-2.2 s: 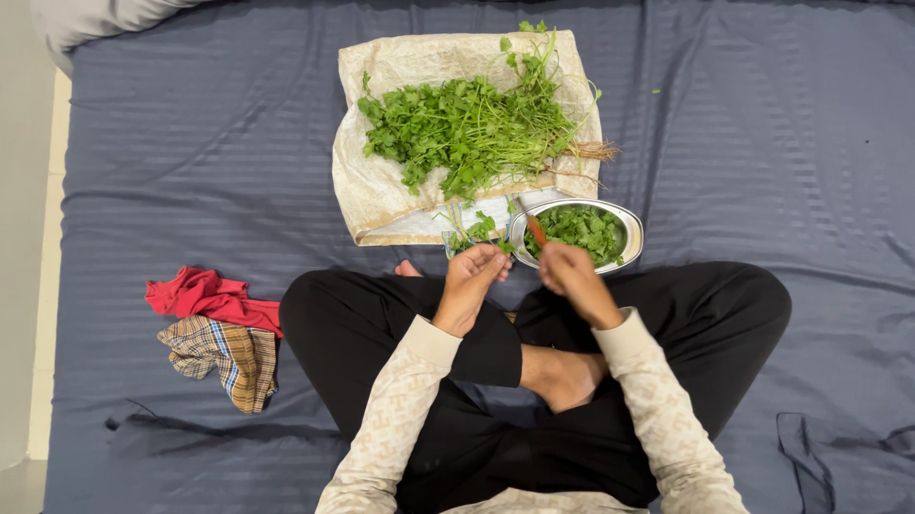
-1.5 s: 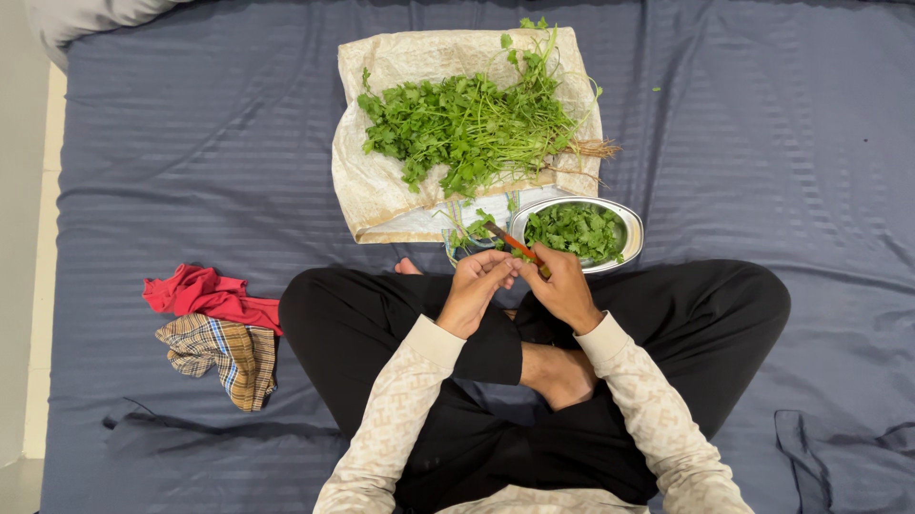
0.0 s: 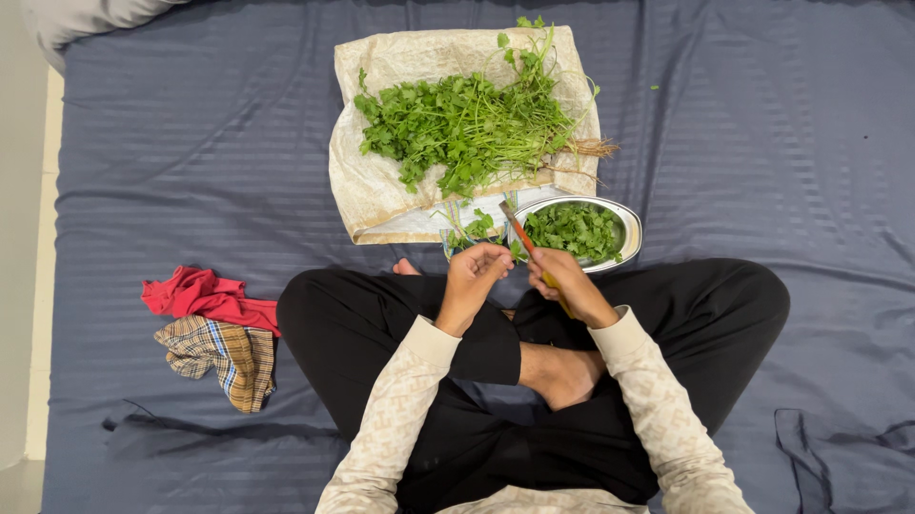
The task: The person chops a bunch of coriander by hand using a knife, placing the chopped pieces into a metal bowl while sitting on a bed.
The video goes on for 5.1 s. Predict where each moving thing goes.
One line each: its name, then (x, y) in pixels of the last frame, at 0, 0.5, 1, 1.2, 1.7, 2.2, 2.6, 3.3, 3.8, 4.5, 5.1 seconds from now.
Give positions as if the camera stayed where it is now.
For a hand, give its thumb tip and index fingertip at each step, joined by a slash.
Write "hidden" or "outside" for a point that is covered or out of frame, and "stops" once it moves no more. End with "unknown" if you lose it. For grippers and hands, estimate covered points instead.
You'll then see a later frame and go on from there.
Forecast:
knife with orange and yellow handle: (536, 257) (522, 259) (554, 282) (601, 224) (633, 228) (660, 223) (663, 227) (635, 230) (561, 243) (555, 250) (545, 276)
leafy coriander sprig: (479, 223) (479, 223) (479, 223) (479, 223) (479, 223) (479, 223) (479, 223) (485, 222) (518, 238) (505, 240) (509, 248)
left hand: (506, 258)/(511, 257) (509, 262)/(513, 260) (502, 251)/(498, 248) (496, 248)/(495, 244) (465, 234)/(466, 231) (485, 213)/(483, 209) (486, 186)/(492, 172) (498, 232)/(493, 224) (503, 235)/(511, 231) (519, 251)/(520, 243) (520, 252)/(516, 244)
right hand: (538, 248)/(541, 274) (520, 257)/(516, 277) (546, 243)/(562, 274) (581, 224)/(581, 245) (610, 227)/(632, 230) (645, 217)/(659, 230) (646, 219)/(661, 226) (621, 223)/(632, 226) (533, 254)/(531, 241) (556, 238)/(543, 252) (542, 245)/(551, 275)

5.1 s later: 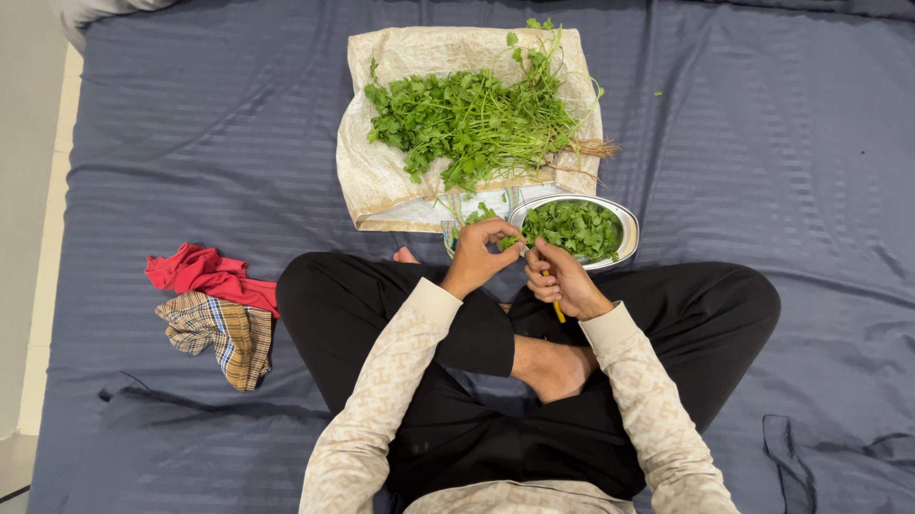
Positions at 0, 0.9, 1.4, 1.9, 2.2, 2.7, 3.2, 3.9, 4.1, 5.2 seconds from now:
knife with orange and yellow handle: (543, 268) (627, 231) (574, 243) (574, 241) (575, 238) (567, 242) (559, 244) (540, 253) (540, 254) (583, 225)
leafy coriander sprig: (509, 243) (496, 230) (520, 244) (545, 256) (541, 243) (529, 237) (534, 240) (536, 247) (539, 248) hidden
right hand: (541, 238)/(549, 268) (613, 218)/(624, 231) (541, 254)/(543, 234) (545, 250)/(545, 245) (546, 248)/(549, 243) (536, 248)/(538, 245) (529, 250)/(536, 249) (544, 258)/(532, 258) (532, 260)/(531, 263) (580, 235)/(585, 250)

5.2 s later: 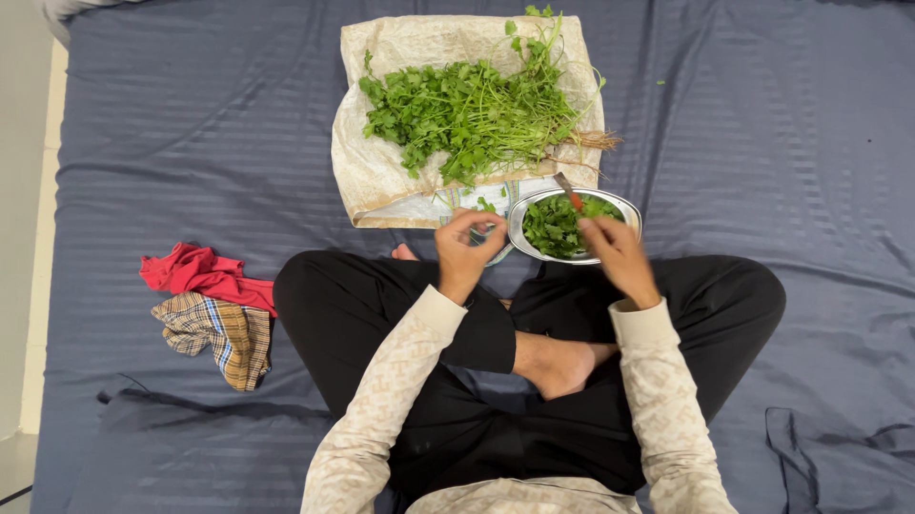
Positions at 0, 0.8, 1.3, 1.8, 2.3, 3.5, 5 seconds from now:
knife with orange and yellow handle: (583, 214) (617, 219) (598, 226) (595, 224) (534, 247) (569, 270) (625, 231)
thin coriander sprig: hidden (478, 210) (485, 210) (494, 210) (528, 231) hidden hidden
left hand: (503, 232)/(499, 222) (463, 199)/(459, 193) (492, 225)/(498, 220) (487, 204)/(483, 199) (513, 235)/(513, 228) (517, 239)/(511, 230) (484, 198)/(483, 181)
right hand: (581, 225)/(585, 240) (598, 219)/(611, 220) (582, 225)/(598, 228) (580, 225)/(584, 230) (538, 242)/(533, 258) (574, 236)/(580, 263) (613, 224)/(627, 215)

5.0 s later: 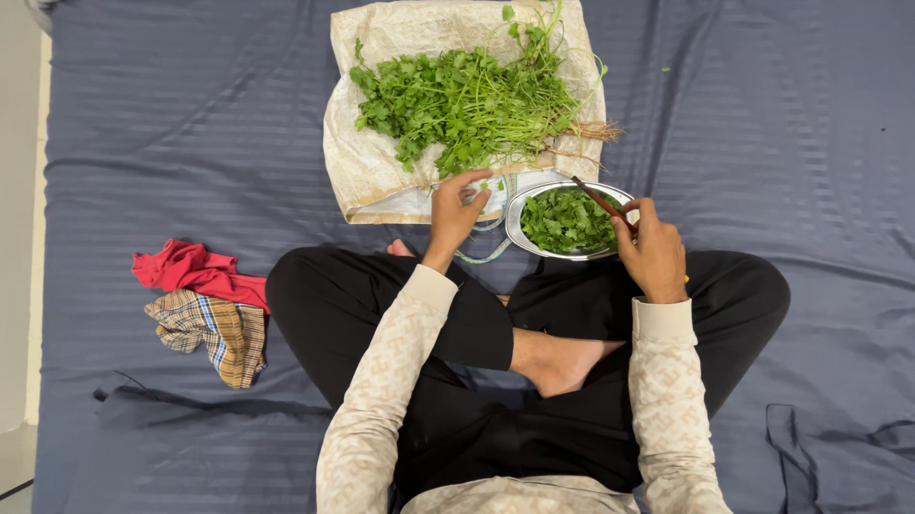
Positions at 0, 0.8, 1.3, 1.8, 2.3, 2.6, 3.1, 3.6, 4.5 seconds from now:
knife with orange and yellow handle: (626, 224) (615, 216) (534, 239) (535, 238) (536, 238) (537, 239) (554, 269) (630, 221) (557, 249)
leafy coriander sprig: hidden (479, 216) (518, 214) (521, 223) (523, 226) (522, 230) (538, 237) (514, 211) (505, 232)
left hand: (484, 190)/(484, 172) (473, 232)/(477, 230) (503, 222)/(501, 214) (516, 234)/(512, 221) (520, 237)/(512, 224) (522, 239)/(508, 224) (526, 240)/(512, 225) (512, 226)/(503, 212) (493, 218)/(488, 205)
right hand: (614, 217)/(629, 207) (613, 212)/(614, 216) (536, 231)/(528, 245) (539, 230)/(528, 246) (536, 235)/(533, 254) (535, 235)/(535, 256) (555, 234)/(562, 263) (620, 214)/(628, 228) (561, 233)/(549, 250)

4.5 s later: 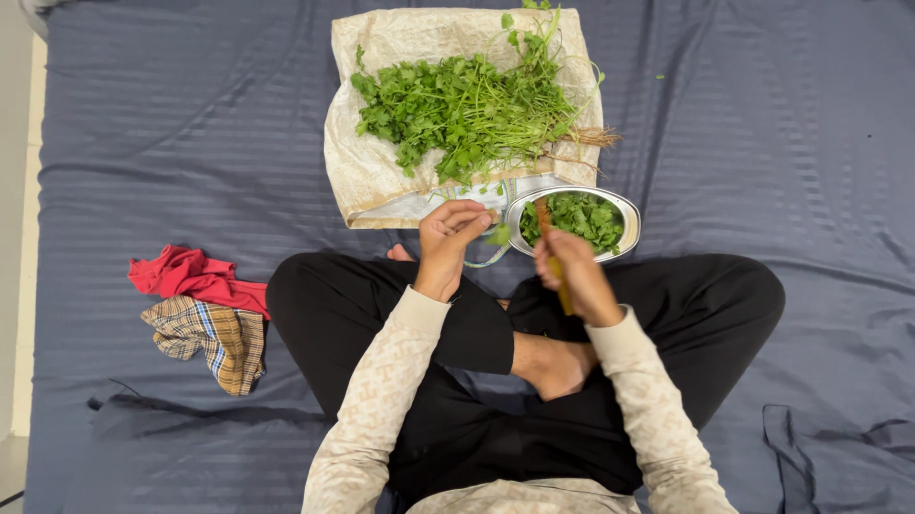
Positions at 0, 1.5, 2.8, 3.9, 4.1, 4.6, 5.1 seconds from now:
knife with orange and yellow handle: (550, 250) (516, 247) (637, 232) (533, 259) (533, 259) (572, 250) (635, 213)
leafy coriander sprig: (499, 234) (516, 225) (509, 231) (527, 251) (528, 252) hidden hidden
left hand: (486, 220)/(482, 207) (502, 237)/(500, 225) (493, 233)/(493, 226) (517, 251)/(518, 251) (518, 252)/(519, 252) (507, 237)/(507, 232) (498, 236)/(496, 232)
right hand: (554, 235)/(542, 251) (526, 235)/(515, 259) (622, 215)/(637, 229) (534, 252)/(540, 276) (529, 256)/(542, 279) (566, 244)/(577, 276) (627, 212)/(641, 226)

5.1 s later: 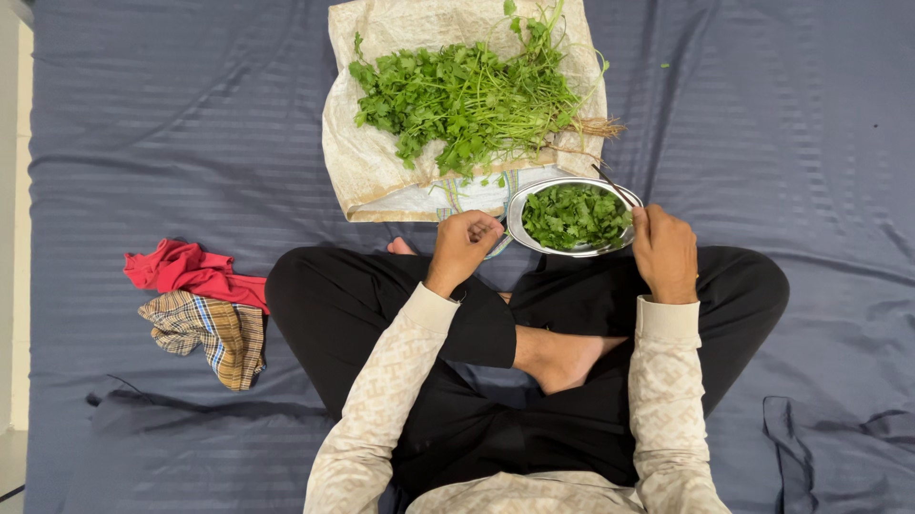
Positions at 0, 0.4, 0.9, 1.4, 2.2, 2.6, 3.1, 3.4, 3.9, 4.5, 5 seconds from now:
knife with orange and yellow handle: (638, 208) (643, 211) (662, 195) (662, 198) (641, 201) (618, 202) (603, 200) stops
left hand: (499, 231)/(498, 227) (492, 222)/(489, 222) (491, 213)/(488, 210) (535, 166)/(536, 145) (467, 156)/(463, 146) (442, 134)/(441, 131) (481, 150)/(479, 159) (485, 149)/(496, 146) (457, 138)/(448, 148) (467, 151)/(461, 137) (461, 124)/(457, 119)
right hand: (630, 208)/(643, 222) (636, 214)/(644, 213) (646, 203)/(651, 196) (652, 202)/(658, 198) (631, 205)/(636, 203) (616, 205)/(609, 204) (604, 209)/(595, 208) stops

